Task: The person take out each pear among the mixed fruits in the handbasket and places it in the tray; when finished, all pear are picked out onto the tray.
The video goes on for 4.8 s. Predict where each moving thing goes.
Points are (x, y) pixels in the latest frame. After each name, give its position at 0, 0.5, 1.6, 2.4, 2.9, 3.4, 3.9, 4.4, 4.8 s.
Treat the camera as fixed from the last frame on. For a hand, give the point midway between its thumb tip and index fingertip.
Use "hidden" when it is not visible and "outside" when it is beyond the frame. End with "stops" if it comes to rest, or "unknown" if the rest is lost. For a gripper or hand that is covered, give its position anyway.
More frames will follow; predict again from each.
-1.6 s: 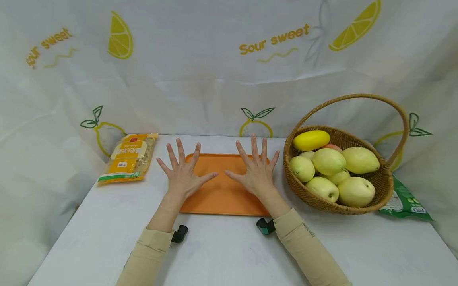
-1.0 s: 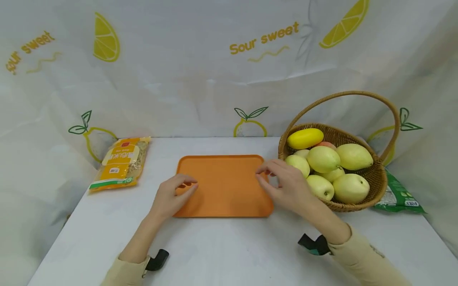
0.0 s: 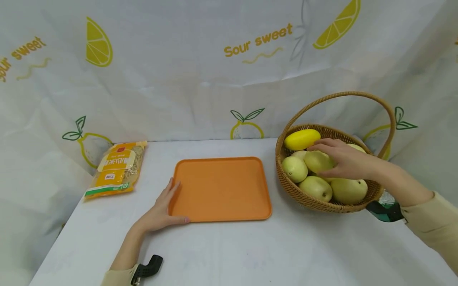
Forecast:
pale yellow-green pear: (318, 162) (318, 162) (319, 161) (306, 163) (285, 165) (254, 170) (234, 177) (220, 177) (210, 176)
right hand: (319, 164) (319, 165) (322, 160) (311, 157) (289, 159) (259, 166) (239, 173) (224, 172) (214, 171)

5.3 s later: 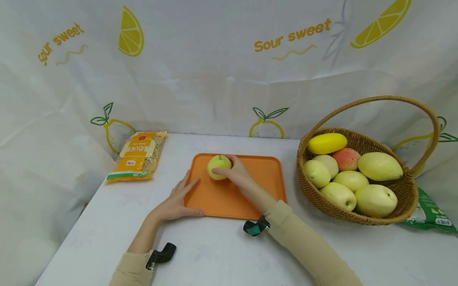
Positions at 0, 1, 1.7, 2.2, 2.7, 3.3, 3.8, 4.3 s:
pale yellow-green pear: (219, 168) (208, 158) stops
right hand: (223, 163) (211, 155) (211, 158) (213, 160) (215, 160) (224, 165) (233, 175) (248, 182)

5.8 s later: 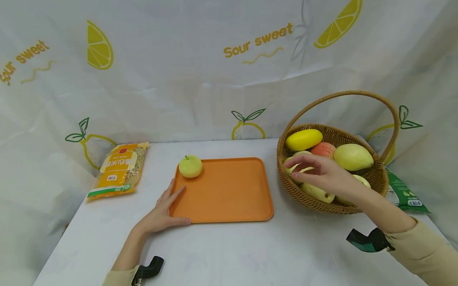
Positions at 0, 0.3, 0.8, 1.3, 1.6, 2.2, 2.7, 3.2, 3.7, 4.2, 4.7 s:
pale yellow-green pear: (296, 169) (296, 169) (296, 169) (294, 169) (294, 170) (296, 166) (303, 165) (303, 162) (297, 162) (284, 168) (263, 173)
right hand: (295, 173) (301, 169) (301, 169) (297, 171) (295, 172) (297, 171) (303, 167) (305, 160) (302, 157) (287, 163) (267, 169)

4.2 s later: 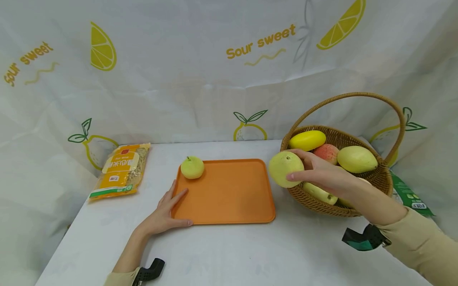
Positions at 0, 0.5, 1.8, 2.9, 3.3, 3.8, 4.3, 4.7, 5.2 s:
pale yellow-green pear: (286, 169) (265, 175) (235, 175) (223, 168) stops
right hand: (289, 165) (269, 170) (239, 171) (229, 163) (227, 161) (229, 164) (229, 166) (230, 167) (238, 172)

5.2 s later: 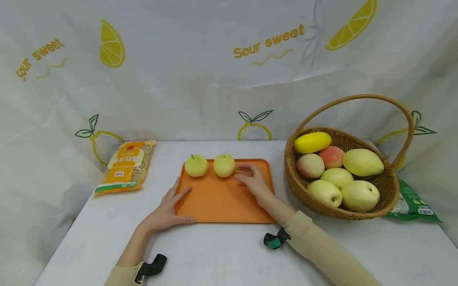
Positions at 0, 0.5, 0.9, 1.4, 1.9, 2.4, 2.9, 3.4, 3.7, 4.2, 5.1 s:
pale yellow-green pear: (325, 193) (325, 193) (325, 193) (325, 193) (325, 193) (325, 193) (325, 193) (325, 193) (319, 192) (318, 192) (314, 173)
right hand: (242, 171) (253, 181) (262, 188) (274, 197) (308, 182) (325, 170) (324, 181) (321, 191) (323, 194) (322, 197) (316, 173)

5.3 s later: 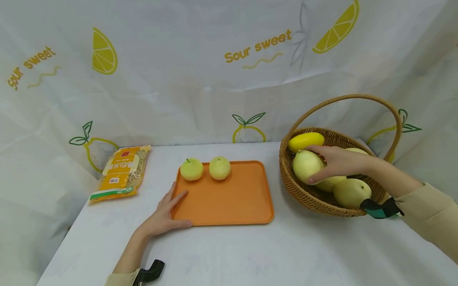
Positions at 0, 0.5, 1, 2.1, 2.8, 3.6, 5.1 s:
pale yellow-green pear: (308, 168) (310, 168) (311, 167) (292, 165) (262, 172) (251, 175) (247, 166)
right hand: (311, 167) (315, 164) (318, 161) (296, 161) (267, 170) (256, 174) (253, 165)

